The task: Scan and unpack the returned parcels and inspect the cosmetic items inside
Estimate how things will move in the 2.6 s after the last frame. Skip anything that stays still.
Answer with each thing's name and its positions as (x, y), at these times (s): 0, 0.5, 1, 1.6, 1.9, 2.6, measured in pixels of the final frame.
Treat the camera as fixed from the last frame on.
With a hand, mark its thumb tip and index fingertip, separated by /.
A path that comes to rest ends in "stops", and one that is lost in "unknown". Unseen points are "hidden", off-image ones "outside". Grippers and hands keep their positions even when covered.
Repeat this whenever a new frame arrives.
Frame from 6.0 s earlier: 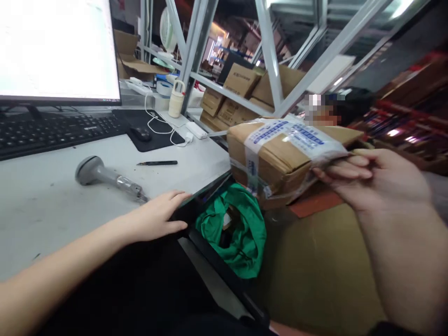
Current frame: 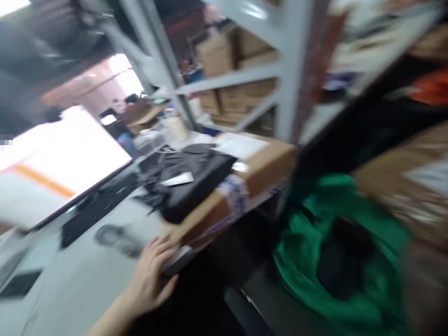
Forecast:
gray barcode scanner: (119, 241) (119, 241) (119, 241) (66, 262) (66, 265) (136, 235)
small brown parcel with white label: (263, 246) (0, 261) (15, 288) (14, 280) (19, 279) (58, 288)
left hand: (175, 283)/(177, 256) outside/(5, 276) outside (10, 294)/outside (7, 295)/outside (25, 296)/(41, 279)

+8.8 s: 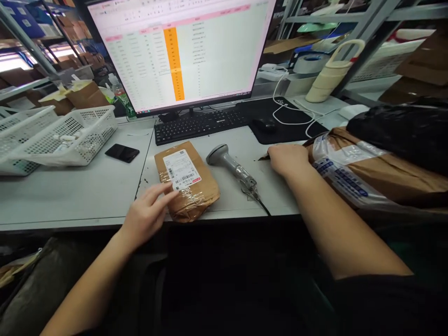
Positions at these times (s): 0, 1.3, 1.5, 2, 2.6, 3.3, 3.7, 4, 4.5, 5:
small brown parcel with white label: (186, 180) (194, 182) (189, 183) (182, 177) (190, 182) (186, 184) (163, 185) (152, 191) (169, 186) (172, 192)
black utility knife: (266, 158) (264, 194) (254, 185) (263, 184) (276, 183) (286, 178) (240, 186) (222, 210) (210, 193) (217, 190)
left hand: (165, 208)/(183, 195) (179, 153)/(176, 151) (178, 185)/(177, 159) (190, 213)/(222, 177) (204, 212)/(227, 176) (201, 213)/(223, 172) (197, 191)/(192, 148) (142, 176)/(137, 161) (145, 219)/(146, 198) (171, 222)/(194, 188)
right hand: (275, 156)/(270, 158) (231, 199)/(211, 196) (225, 195)/(208, 193) (226, 197)/(213, 196) (239, 197)/(226, 195) (241, 188)/(231, 187) (247, 189)/(233, 183) (212, 205)/(208, 205) (199, 175)/(196, 173) (201, 175)/(199, 175)

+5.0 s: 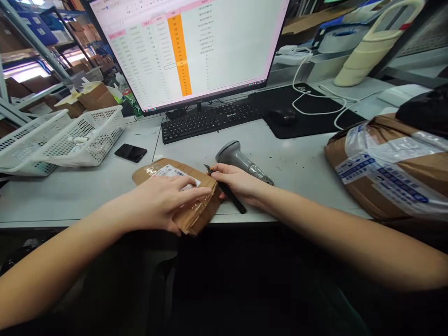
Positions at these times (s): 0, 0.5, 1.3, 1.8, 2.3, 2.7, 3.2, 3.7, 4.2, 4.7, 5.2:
small brown parcel with white label: (178, 193) (177, 206) (183, 209) (184, 210) (174, 214) (173, 214) (157, 214) (160, 210) (161, 215) (163, 217) (155, 213)
black utility knife: (227, 190) (228, 196) (277, 195) (261, 191) (262, 197) (246, 192) (254, 193) (236, 196) (243, 194) (244, 185) (260, 150)
left hand: (178, 224)/(201, 188) (194, 263)/(231, 195) (182, 245)/(211, 184) (183, 249)/(206, 173) (182, 255)/(202, 178) (180, 256)/(198, 175) (164, 261)/(178, 185) (153, 246)/(169, 183) (152, 251)/(169, 187) (156, 252)/(168, 185) (124, 238)/(117, 186)
right hand: (209, 174)/(207, 174) (210, 179)/(208, 178) (234, 217)/(222, 211) (213, 211)/(207, 205) (222, 214)/(214, 212) (207, 210)/(199, 208) (217, 199)/(208, 196) (205, 211)/(195, 207) (208, 201)/(196, 197) (210, 189)/(199, 188) (255, 153)/(250, 148)

